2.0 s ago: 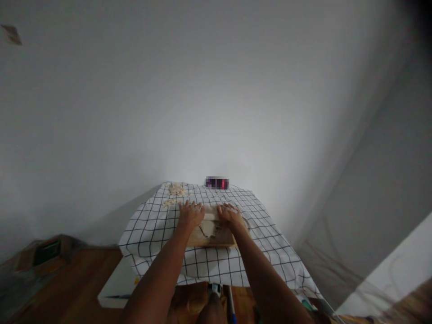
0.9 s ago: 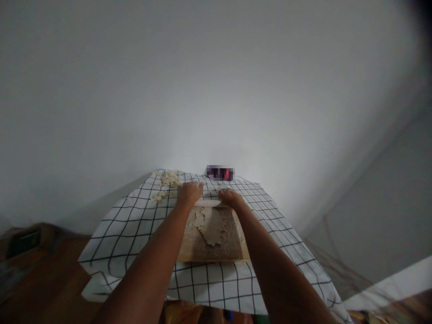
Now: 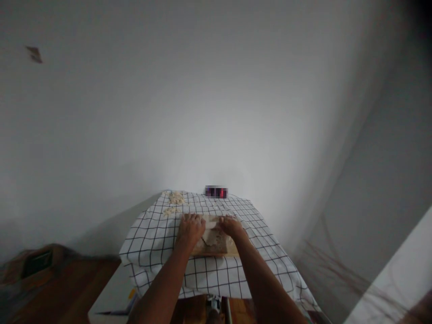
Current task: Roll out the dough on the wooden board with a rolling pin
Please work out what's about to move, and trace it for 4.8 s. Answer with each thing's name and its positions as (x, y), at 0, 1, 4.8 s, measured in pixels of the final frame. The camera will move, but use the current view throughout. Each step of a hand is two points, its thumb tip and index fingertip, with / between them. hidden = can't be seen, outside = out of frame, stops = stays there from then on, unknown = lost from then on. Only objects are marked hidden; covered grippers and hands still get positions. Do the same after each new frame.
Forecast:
left hand: (202, 220)/(200, 221) (206, 235)/(203, 230) (205, 232)/(203, 223)

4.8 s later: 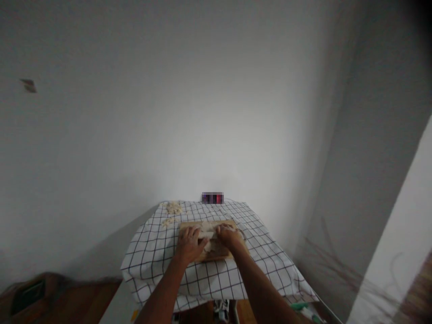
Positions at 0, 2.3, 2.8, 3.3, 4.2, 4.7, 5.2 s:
left hand: (205, 239)/(202, 230) (207, 223)/(203, 226) (206, 231)/(202, 232) (206, 239)/(206, 235) (206, 234)/(206, 233) (205, 225)/(202, 228) (203, 217)/(199, 223)
right hand: (220, 231)/(218, 232) (221, 225)/(219, 225) (223, 231)/(219, 231) (223, 240)/(219, 237) (218, 239)/(215, 231) (220, 226)/(218, 226) unknown

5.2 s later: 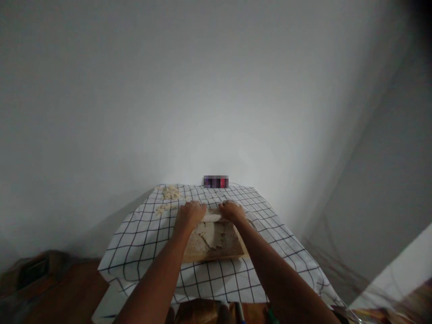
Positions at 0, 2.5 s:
pale wooden rolling pin: (212, 218) (215, 228)
left hand: (203, 204)/(198, 210) (207, 224)/(206, 221)

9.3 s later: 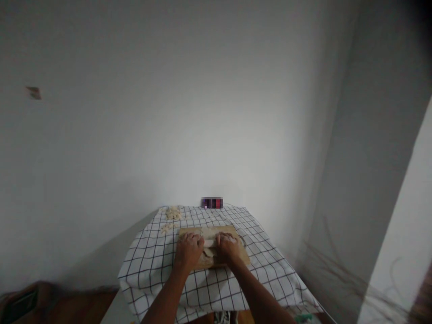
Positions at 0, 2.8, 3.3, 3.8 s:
left hand: (202, 239)/(201, 242) (198, 229)/(198, 231) (200, 233)/(201, 234) (202, 237)/(202, 239)
right hand: (219, 240)/(217, 240) (217, 228)/(216, 229) (216, 234)/(214, 234) (218, 240)/(214, 238)

